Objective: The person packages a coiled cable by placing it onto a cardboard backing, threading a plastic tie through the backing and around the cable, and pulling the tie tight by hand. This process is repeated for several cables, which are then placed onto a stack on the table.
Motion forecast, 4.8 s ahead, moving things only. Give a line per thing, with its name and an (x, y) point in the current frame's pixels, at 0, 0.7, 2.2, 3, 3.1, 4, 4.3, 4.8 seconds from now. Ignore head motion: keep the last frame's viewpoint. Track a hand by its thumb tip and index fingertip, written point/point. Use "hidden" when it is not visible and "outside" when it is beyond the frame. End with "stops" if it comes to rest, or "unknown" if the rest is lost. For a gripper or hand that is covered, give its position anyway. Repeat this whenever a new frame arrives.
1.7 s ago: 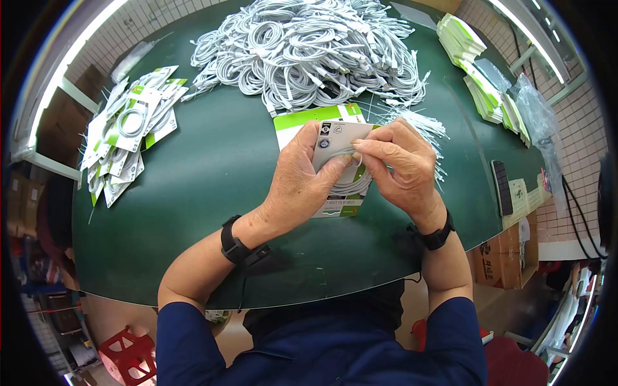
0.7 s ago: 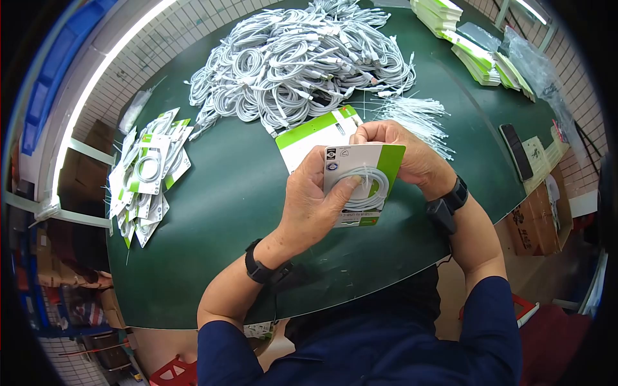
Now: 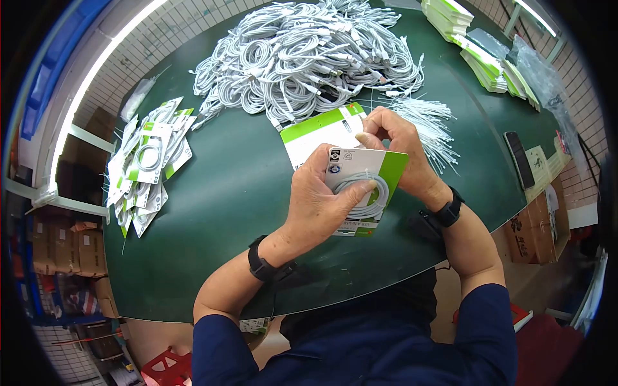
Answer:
green and white backing card: (362, 190) (333, 169) (353, 150) (356, 135) (356, 134) (357, 142) (345, 156) (343, 153)
coiled white cable: (362, 196) (334, 164) (349, 143) (352, 136) (352, 133) (359, 131) (345, 150) (343, 147)
left hand: (368, 183)/(355, 162) (324, 134)/(315, 124) (358, 175)/(357, 166) (366, 161)/(360, 152) (367, 160)/(361, 151) (335, 138)/(310, 114) (337, 140)/(325, 125) (335, 135)/(327, 126)
right hand: (358, 135)/(369, 136) (343, 155)/(338, 145) (361, 129)/(356, 128) (370, 124)/(358, 121) (374, 121)/(360, 117) (369, 121)/(365, 113) (350, 144)/(354, 123) (356, 138)/(359, 115)

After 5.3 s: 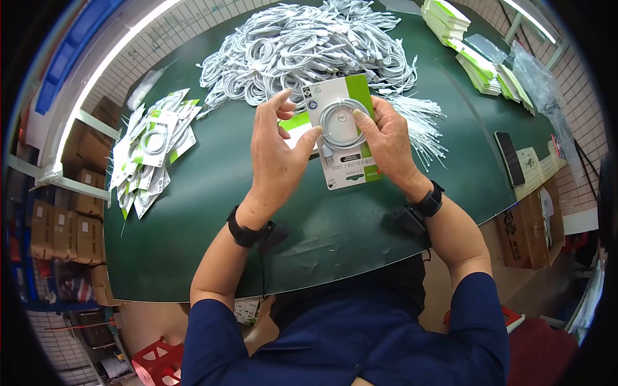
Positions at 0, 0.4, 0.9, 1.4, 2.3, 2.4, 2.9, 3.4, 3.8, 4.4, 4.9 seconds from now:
green and white backing card: (344, 132) (344, 136) (352, 131) (354, 132) (349, 133) (347, 132) (346, 136) (350, 144) (346, 146) (343, 141) (337, 142)
coiled white cable: (344, 124) (345, 127) (353, 121) (350, 124) (351, 120) (350, 120) (347, 123) (349, 130) (342, 133) (342, 131) (339, 136)
left hand: (315, 129)/(294, 100) (350, 154)/(352, 143) (363, 141)/(361, 138) (359, 143)/(362, 137) (345, 117)/(329, 98) (325, 111)/(306, 100) (341, 121)/(335, 121) (335, 121)/(341, 128) (330, 140)/(333, 133) (337, 150)/(325, 119) (328, 157)/(321, 122)
right hand: (355, 112)/(353, 104) (357, 107)/(349, 105) (364, 107)/(360, 105) (356, 112)/(356, 106) (357, 105)/(353, 98) (356, 106)/(353, 97) (354, 111)/(352, 93) (352, 110)/(346, 103) (346, 116)/(344, 105) (347, 116)/(351, 103) (344, 124)/(353, 107)

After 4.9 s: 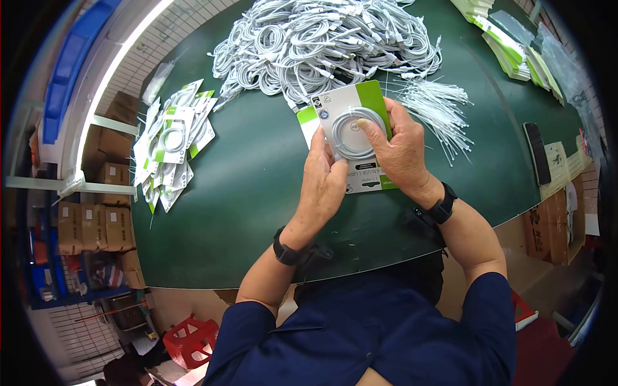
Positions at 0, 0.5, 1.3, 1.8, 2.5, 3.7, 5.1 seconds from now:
green and white backing card: (356, 137) (360, 136) (272, 129) (174, 137) stops
coiled white cable: (357, 133) (361, 129) (262, 122) (173, 139) stops
coiled white cable: hidden hidden hidden hidden hidden (227, 85) (240, 115)
left hand: (346, 157)/(338, 118) (347, 150)/(348, 131) (250, 127)/(250, 115) (209, 129)/(213, 126) (253, 95)/(247, 78) (235, 89)/(231, 84) (238, 103)/(251, 105)
right hand: (361, 122)/(372, 101) (365, 117)/(373, 99) (369, 118)/(364, 105) (358, 132)/(353, 122) (359, 131)/(352, 126) (358, 133)/(353, 129) (353, 143)/(347, 138)

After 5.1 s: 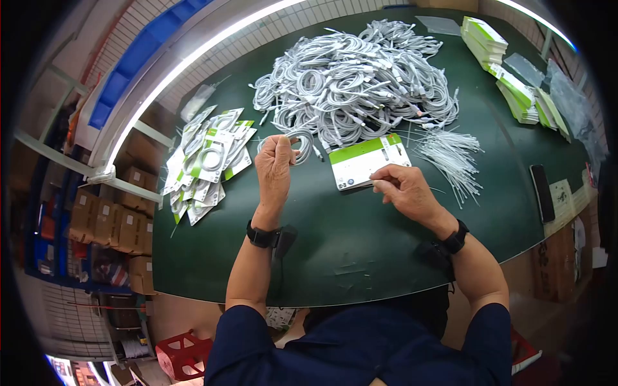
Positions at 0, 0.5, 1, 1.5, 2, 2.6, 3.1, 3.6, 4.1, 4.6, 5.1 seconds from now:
coiled white cable: (283, 148) (364, 141) (365, 166) (375, 157) (367, 167) (358, 175) (360, 200) (360, 208) (363, 206) (365, 189) (381, 158)
left hand: (283, 137)/(293, 141) (352, 154)/(357, 143) (370, 167)/(364, 145) (371, 158)/(379, 160) (359, 162)/(367, 163) (333, 158)/(350, 152) (365, 192)/(365, 179) (359, 207)/(363, 195) (361, 201)/(369, 197) (365, 188)/(347, 150) (399, 197)/(402, 151)
right hand: (377, 184)/(372, 180) (373, 193)/(367, 187) (367, 200)/(365, 204) (392, 160)/(377, 157) (388, 164)/(374, 161) (382, 167)/(365, 167) (370, 189)/(374, 206) (367, 207)/(376, 218) (369, 206)/(376, 220) (376, 189)/(382, 206) (399, 157)/(390, 164)

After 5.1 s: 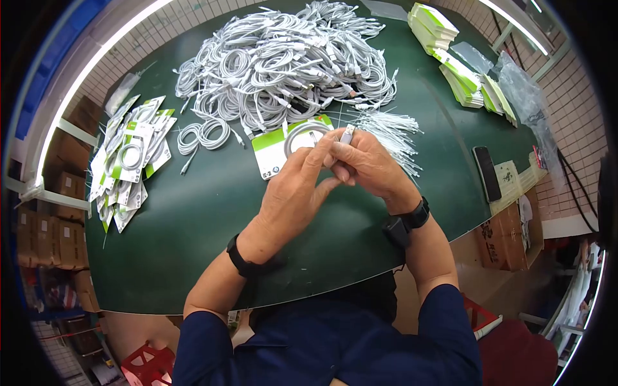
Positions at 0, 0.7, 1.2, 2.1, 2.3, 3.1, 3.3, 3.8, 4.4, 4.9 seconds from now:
coiled white cable: (309, 143) (299, 146) (299, 148) (317, 162) (309, 156) (337, 116) (335, 118) (337, 115) (286, 165) (276, 189)
green and white backing card: (293, 145) (293, 145) (293, 145) (293, 145) (293, 145) (304, 143) (303, 145) (303, 149) (288, 190) (267, 217)
left hand: (332, 185)/(334, 134) (310, 169)/(312, 153) (305, 168)/(310, 156) (304, 194)/(317, 187) (295, 185)/(308, 178) (290, 176)/(287, 125) (290, 175)/(286, 124) (275, 150)/(284, 138) (276, 194)/(278, 187) (251, 203)/(285, 213)
right hand: (330, 141)/(320, 149) (334, 143)/(323, 136) (327, 158)/(324, 148) (329, 188)/(328, 169) (325, 180)/(326, 168) (342, 140)/(347, 130) (339, 140)/(344, 132) (341, 137)/(346, 126) (295, 183)/(296, 175) (290, 211)/(288, 205)

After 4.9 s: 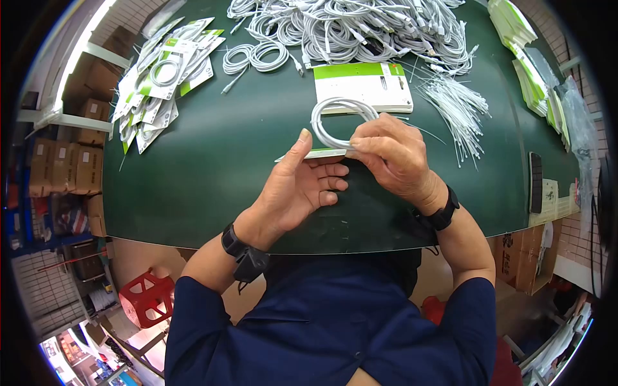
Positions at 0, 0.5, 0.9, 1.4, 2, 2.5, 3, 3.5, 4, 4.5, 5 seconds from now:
coiled white cable: (344, 123) (360, 106) (365, 97) (359, 105) (360, 107) (358, 106) (300, 60) (295, 57) (295, 57) (351, 136) (386, 186)
green and white backing card: (323, 153) (342, 119) (355, 107) (354, 118) (353, 118) (351, 113) (311, 72) (306, 68) (308, 64) (346, 113) (386, 169)
white plastic tie: (425, 131) hidden hidden hidden hidden hidden (380, 114) (367, 121) (414, 144) (433, 128) (433, 128)
left hand: (308, 134)/(342, 154) (344, 139)/(358, 130) (356, 111)/(369, 110) (353, 102)/(355, 102) (353, 104)/(356, 105) (354, 103)/(350, 94) (296, 65)/(294, 59) (294, 60)/(289, 55) (292, 59)/(285, 54) (333, 133)/(331, 121) (374, 181)/(388, 157)
right hand: (353, 152)/(357, 144) (369, 139)/(374, 128) (372, 130)/(373, 116) (369, 133)/(365, 122) (369, 135)/(366, 124) (364, 134)/(360, 119) (403, 117)/(404, 109) (383, 125)/(389, 122) (402, 103)/(404, 101) (442, 79)/(433, 71) (427, 86)/(419, 82)

